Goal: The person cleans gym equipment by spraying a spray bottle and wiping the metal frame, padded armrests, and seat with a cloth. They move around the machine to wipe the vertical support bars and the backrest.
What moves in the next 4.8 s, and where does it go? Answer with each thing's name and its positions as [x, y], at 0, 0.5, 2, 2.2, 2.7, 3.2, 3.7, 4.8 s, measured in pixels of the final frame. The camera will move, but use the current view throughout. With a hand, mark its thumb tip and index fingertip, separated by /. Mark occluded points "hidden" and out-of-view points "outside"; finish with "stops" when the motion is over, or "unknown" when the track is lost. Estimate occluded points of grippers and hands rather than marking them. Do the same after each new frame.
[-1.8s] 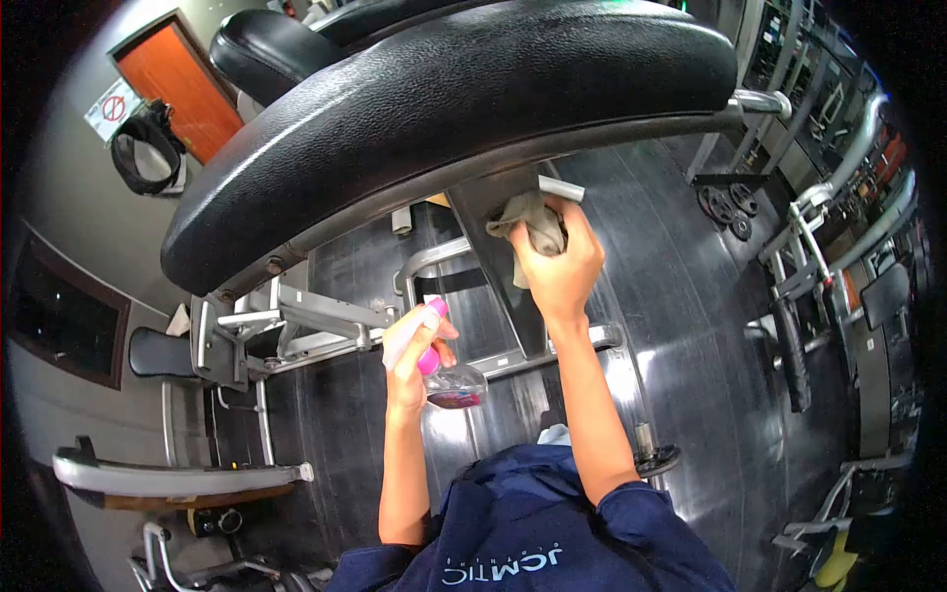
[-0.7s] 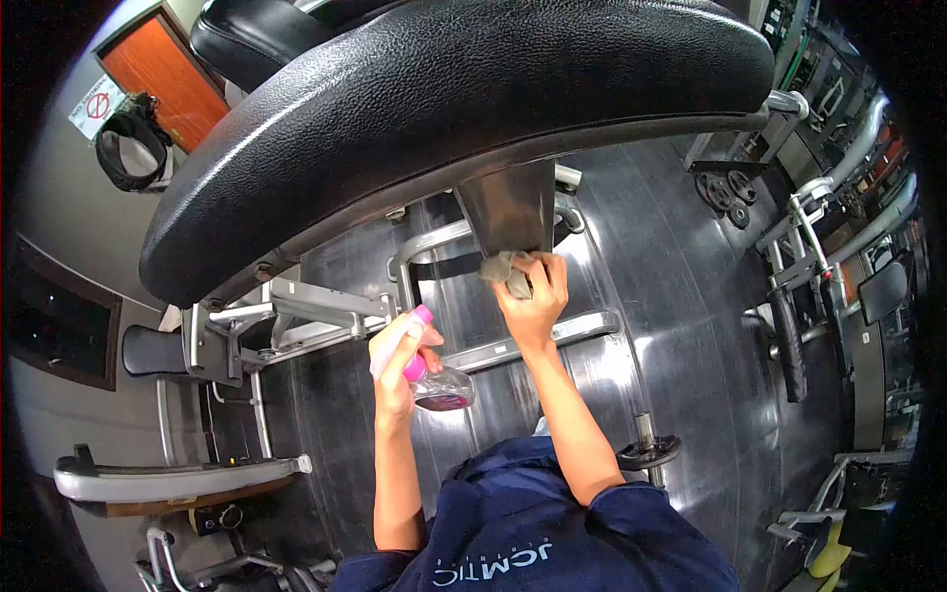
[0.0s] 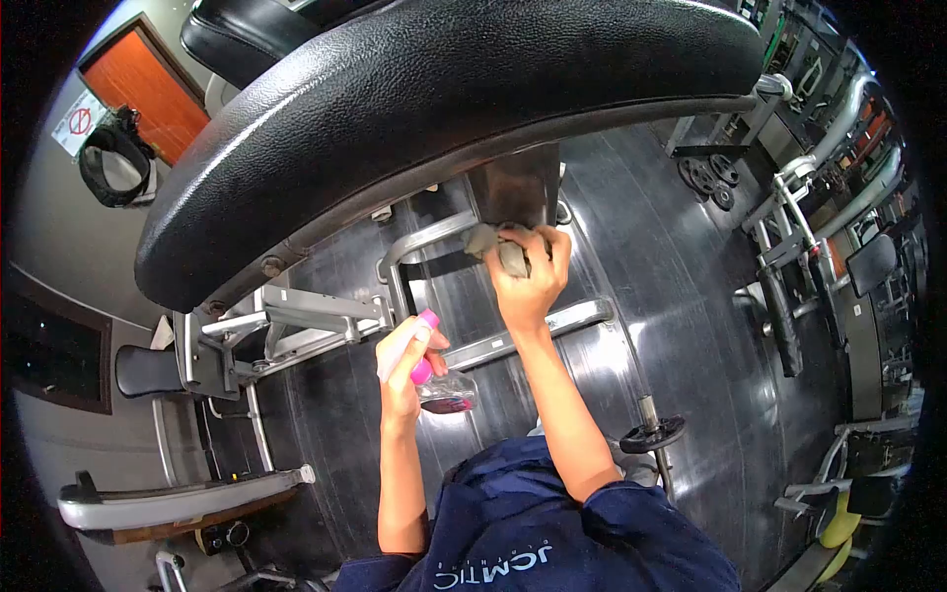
clear spray bottle with pink nozzle: [438, 380] [436, 383] [431, 348] [427, 355] [437, 352] [450, 352] [471, 337] [467, 337]
beige cleaning cloth: [500, 249] [532, 278] [524, 283] [499, 313] [498, 295] [525, 303] [527, 322] [542, 314]
left hand: [420, 326]/[440, 338] [421, 335]/[437, 342] [433, 299]/[440, 312] [435, 310]/[441, 318] [447, 305]/[449, 317] [463, 309]/[466, 320] [490, 300]/[488, 311] [485, 319]/[481, 322]
right hand: [491, 243]/[504, 232] [528, 275]/[541, 263] [531, 275]/[543, 275] [510, 304]/[522, 305] [521, 282]/[534, 286] [548, 295]/[551, 286] [538, 316]/[547, 309] [548, 318]/[555, 309]

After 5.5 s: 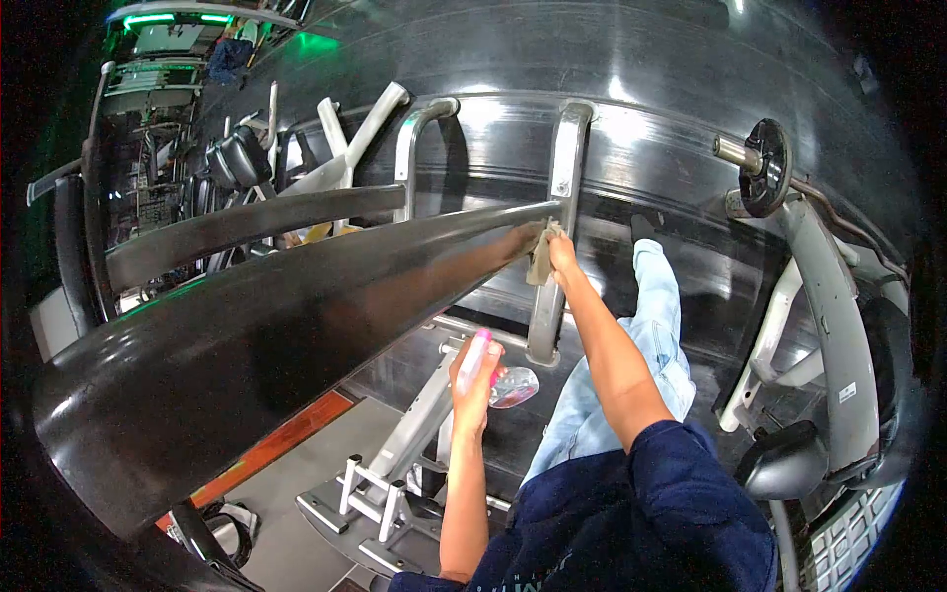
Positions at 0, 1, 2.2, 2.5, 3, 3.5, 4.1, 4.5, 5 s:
clear spray bottle with pink nozzle: [503, 382] [680, 388] outside outside outside hidden hidden hidden hidden
beige cleaning cloth: [543, 253] [768, 292] [772, 35] outside hidden hidden hidden hidden hidden
left hand: [495, 341]/[496, 343] [703, 323]/[701, 309] outside outside outside unknown
right hand: [547, 228]/[542, 222] [796, 260]/[757, 240] [781, 17]/[754, 23] outside unknown

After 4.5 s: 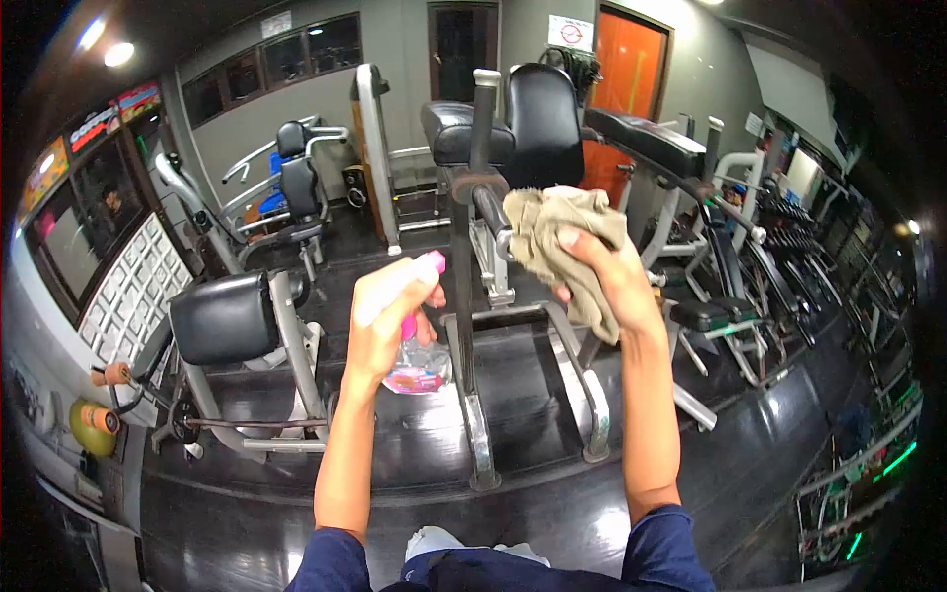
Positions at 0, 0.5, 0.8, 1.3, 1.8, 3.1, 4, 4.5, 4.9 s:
clear spray bottle with pink nozzle: [416, 352] [408, 235] [400, 195] [396, 183] [398, 181] [429, 188] [446, 223] [454, 228] [456, 229]
beige cleaning cloth: [562, 244] [518, 146] [474, 130] [448, 154] [448, 151] [511, 141] [511, 174] [509, 173] [503, 166]
left hand: [426, 271]/[442, 281] [432, 155]/[438, 171] [426, 142]/[426, 160] [410, 146]/[418, 155] [409, 144]/[417, 155] [437, 161]/[449, 173] [436, 173]/[448, 179] [440, 178]/[449, 182] [442, 180]/[449, 180]
right hand: [561, 227]/[546, 205] [510, 152]/[506, 119] [484, 139]/[468, 108] [460, 160]/[448, 142] [460, 155]/[448, 138] [516, 148]/[502, 124] [512, 182]/[508, 159] [508, 178]/[509, 156] [502, 178]/[501, 153]

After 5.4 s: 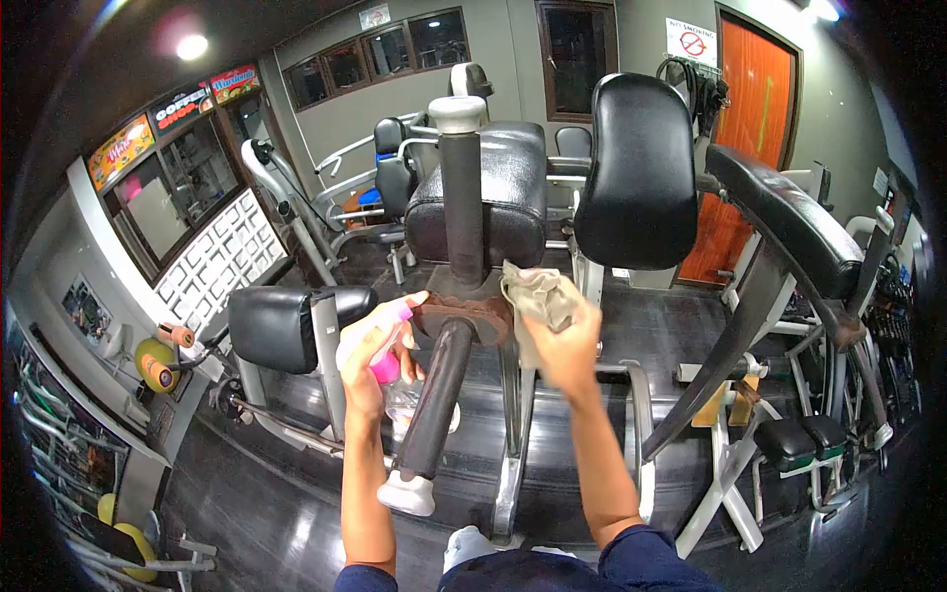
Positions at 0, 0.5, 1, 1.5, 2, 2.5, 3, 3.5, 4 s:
clear spray bottle with pink nozzle: [400, 389] [400, 385] [399, 392] [399, 395] [402, 389] [369, 378] [332, 360] [334, 365] [342, 367]
beige cleaning cloth: [539, 302] [543, 313] [525, 364] [530, 385] [497, 362] [474, 304] [408, 275] [390, 340] [408, 348]
left hand: [382, 315]/[417, 298] [379, 316]/[416, 298] [380, 324]/[415, 308] [380, 323]/[415, 302] [381, 331]/[422, 313] [367, 325]/[400, 338] [332, 312]/[364, 328] [337, 324]/[377, 324] [344, 323]/[385, 325]
right hand: [519, 301]/[530, 273] [525, 298]/[532, 286] [535, 335]/[527, 330] [515, 374]/[523, 351] [501, 384]/[487, 341] [471, 316]/[473, 275] [428, 277]/[432, 261] [403, 330]/[410, 325] [418, 350]/[420, 335]

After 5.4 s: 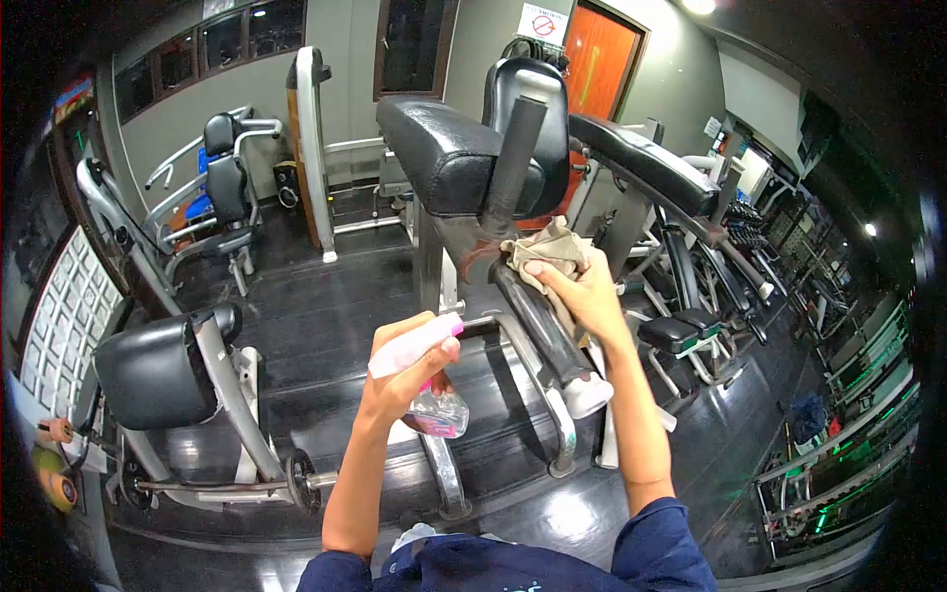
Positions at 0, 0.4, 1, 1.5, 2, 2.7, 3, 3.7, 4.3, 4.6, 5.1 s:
clear spray bottle with pink nozzle: [432, 400] [479, 432] [476, 464] [525, 470] [524, 487] [459, 470] [410, 465] [487, 478] [522, 482] [500, 395] [447, 236]
beige cleaning cloth: [547, 255] [614, 357] [511, 375] [591, 365] [596, 357] [550, 362] [523, 429] [612, 361] [649, 410] [638, 323] [607, 167]
left hand: [456, 338]/[453, 349] [515, 378]/[498, 379] [480, 402]/[479, 410] [538, 406]/[532, 401] [525, 432]/[526, 415] [465, 411]/[470, 392] [407, 410]/[415, 396] [489, 424]/[490, 412] [525, 407]/[522, 389] [534, 269]/[523, 255] [499, 120]/[493, 141]
right hand: [529, 267]/[525, 249] [578, 379]/[588, 332] [541, 386]/[530, 348] [591, 354]/[567, 339] [603, 333]/[582, 331] [580, 376]/[554, 352] [553, 414]/[542, 385] [609, 349]/[587, 344] [672, 365]/[641, 362] [656, 303]/[622, 289] [604, 168]/[615, 132]

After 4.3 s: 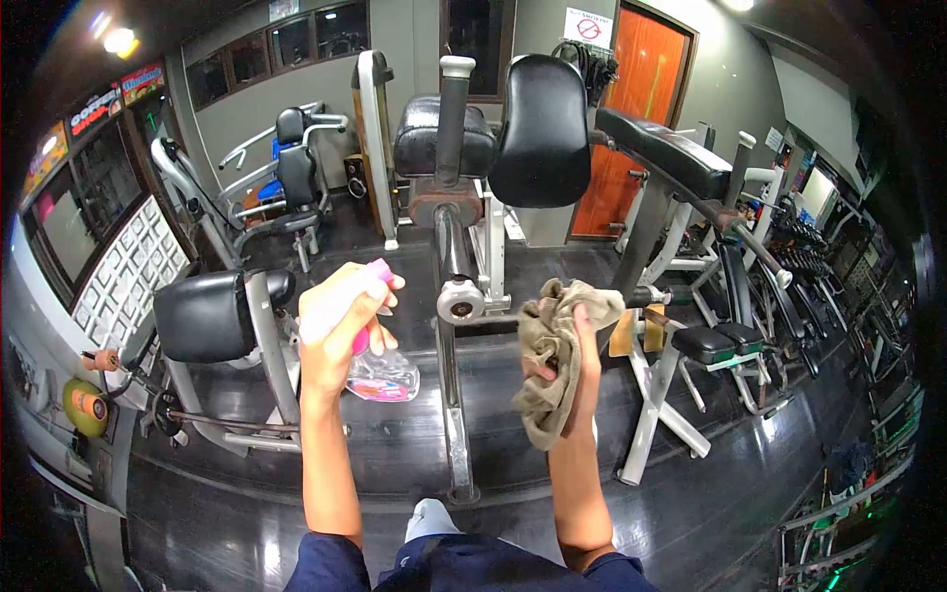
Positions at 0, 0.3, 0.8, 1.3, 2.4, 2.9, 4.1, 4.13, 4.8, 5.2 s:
clear spray bottle with pink nozzle: [379, 358] [377, 282] [375, 177] [359, 174] [367, 173] [400, 164] [377, 112] [378, 111] [371, 116] [357, 134]
beige cleaning cloth: [556, 348] [560, 261] [507, 116] [431, 182] [447, 166] [465, 147] [491, 75] [492, 82] [466, 98] [497, 98]
left hand: [377, 282]/[394, 279] [398, 183]/[412, 182] [410, 95]/[419, 111] [381, 111]/[401, 123] [379, 105]/[391, 125] [396, 95]/[404, 112] [395, 57]/[407, 70] [396, 56]/[408, 70] [396, 60]/[408, 79] [390, 72]/[400, 97]
right hand: [584, 300]/[548, 293] [577, 240]/[545, 228] [506, 117]/[512, 87] [459, 192]/[425, 159] [470, 166]/[455, 143] [469, 155]/[473, 123] [476, 75]/[473, 81] [479, 79]/[478, 80] [474, 98]/[456, 69] [477, 95]/[482, 83]

